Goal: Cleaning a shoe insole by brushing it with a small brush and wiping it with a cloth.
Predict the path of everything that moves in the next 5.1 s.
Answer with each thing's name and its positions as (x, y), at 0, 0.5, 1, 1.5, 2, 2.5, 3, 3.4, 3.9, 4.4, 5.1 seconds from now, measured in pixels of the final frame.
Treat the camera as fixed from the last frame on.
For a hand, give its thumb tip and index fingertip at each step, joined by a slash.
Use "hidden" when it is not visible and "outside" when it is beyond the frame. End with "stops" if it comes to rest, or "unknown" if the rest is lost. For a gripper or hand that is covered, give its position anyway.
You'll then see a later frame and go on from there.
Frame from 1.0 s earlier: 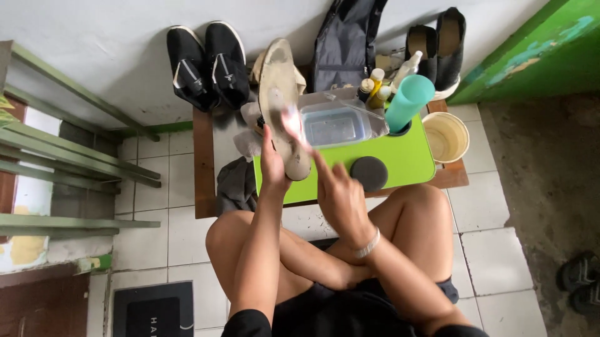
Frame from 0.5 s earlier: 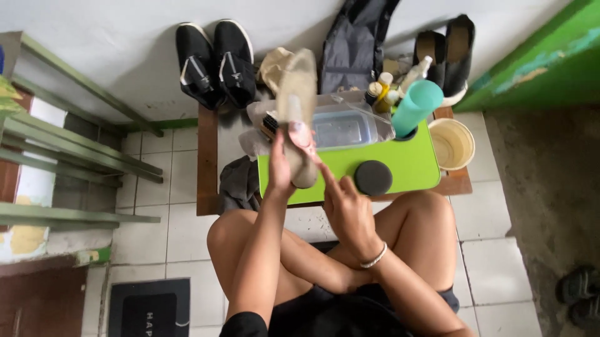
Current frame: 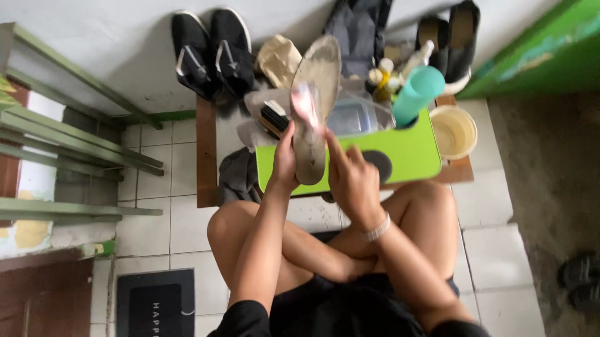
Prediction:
beige shoe insole: (313, 110) (306, 109) (275, 100) (275, 107) (281, 102) (266, 100) (264, 104) (256, 102) (254, 97) (251, 100) (253, 95)
small pink brush: (308, 111) (297, 107) (348, 118) (353, 115) (290, 119) (285, 152) (284, 161) (289, 158) (283, 127) (278, 126) (280, 144)
left hand: (290, 124)/(308, 120) (280, 119)/(302, 117) (256, 118)/(281, 112) (259, 120)/(278, 107) (265, 120)/(288, 112) (252, 119)/(279, 109) (248, 119)/(274, 110) (236, 117)/(267, 113) (242, 118)/(266, 111) (240, 119)/(261, 109) (235, 115)/(261, 109)
right hand: (333, 159)/(322, 138) (325, 153)/(312, 130) (369, 142)/(364, 137) (375, 141)/(369, 134) (323, 157)/(311, 141) (317, 183)/(303, 167) (318, 192)/(301, 174) (319, 193)/(302, 171) (316, 170)/(301, 149) (312, 167)/(295, 146) (313, 186)/(297, 164)

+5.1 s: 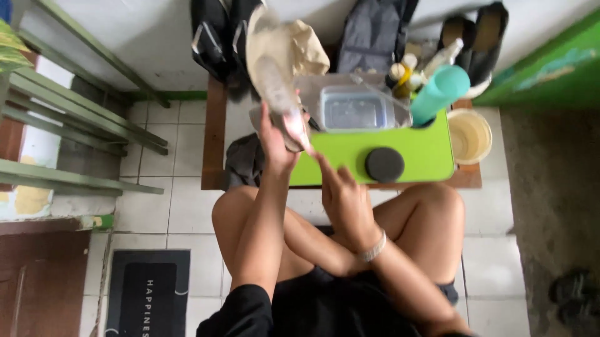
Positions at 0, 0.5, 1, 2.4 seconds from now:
beige shoe insole: (275, 79) (281, 77) (278, 78) (297, 85)
small pink brush: (299, 132) (294, 118) (296, 125) (302, 95)
left hand: (255, 97)/(281, 95) (263, 97)/(291, 87) (264, 98)/(285, 91) (279, 103)/(301, 95)
right hand: (326, 179)/(313, 155) (324, 164)/(308, 141) (326, 168)/(310, 145) (336, 147)/(319, 114)

